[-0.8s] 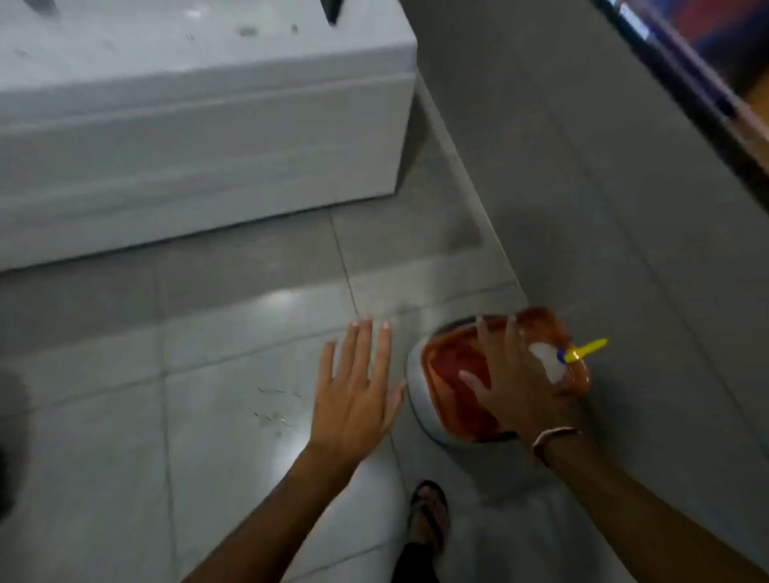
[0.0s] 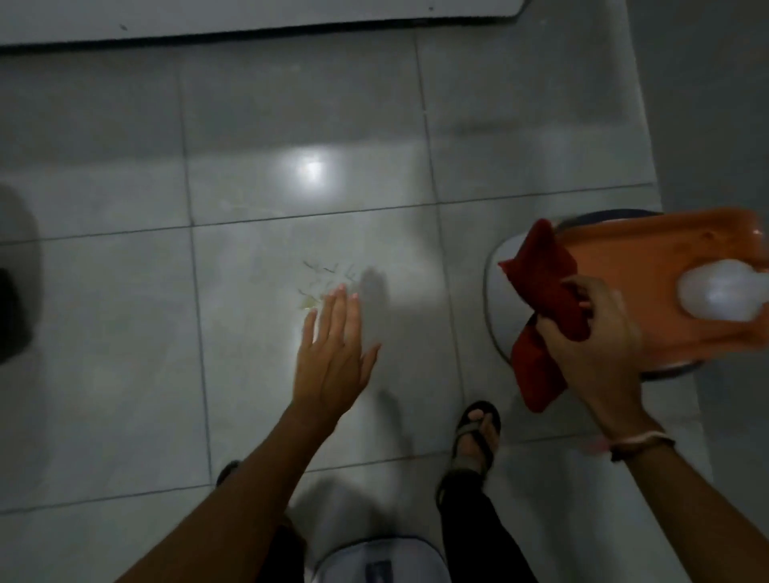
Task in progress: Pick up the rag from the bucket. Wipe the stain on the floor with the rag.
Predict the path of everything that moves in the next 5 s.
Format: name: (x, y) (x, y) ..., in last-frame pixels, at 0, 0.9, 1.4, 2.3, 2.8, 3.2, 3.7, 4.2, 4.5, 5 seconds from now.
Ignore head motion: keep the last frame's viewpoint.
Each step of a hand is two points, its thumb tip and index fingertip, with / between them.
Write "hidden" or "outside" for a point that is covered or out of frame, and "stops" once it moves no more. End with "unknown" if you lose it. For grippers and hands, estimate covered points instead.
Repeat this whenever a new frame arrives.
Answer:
red rag: (547, 313) (311, 312) (317, 264) (329, 266) (364, 256) (369, 322) (319, 317) (311, 311) (390, 303) (334, 361)
left hand: (376, 340)/(348, 297) (242, 358)/(227, 333) stops
right hand: (544, 322)/(563, 287) (297, 336)/(288, 312) (292, 278)/(291, 252) (306, 271)/(313, 246) (340, 251)/(354, 228) (363, 337)/(353, 315) (305, 340)/(295, 316) (293, 331)/(284, 306) (386, 316)/(378, 291) (327, 387)/(312, 366)

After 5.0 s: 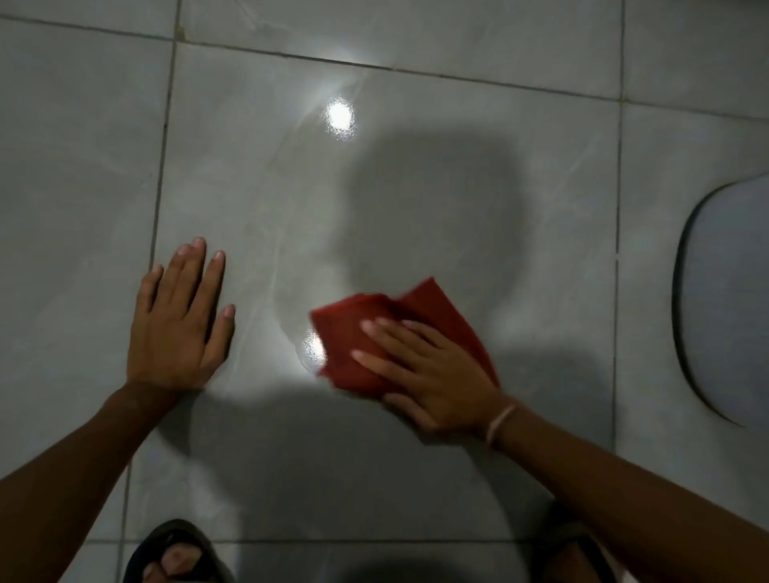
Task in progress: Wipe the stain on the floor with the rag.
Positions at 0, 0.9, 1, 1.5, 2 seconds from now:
red rag: (399, 341) (528, 206) (491, 145) (457, 256) (522, 339)
left hand: (226, 305)/(208, 251) (226, 305)/(209, 251) (226, 305)/(209, 251) (226, 304)/(211, 252) (328, 374)/(306, 332)
right hand: (384, 389)/(361, 343) (494, 225)/(497, 176) (439, 155)/(454, 108) (415, 285)/(428, 234) (554, 296)/(534, 251)

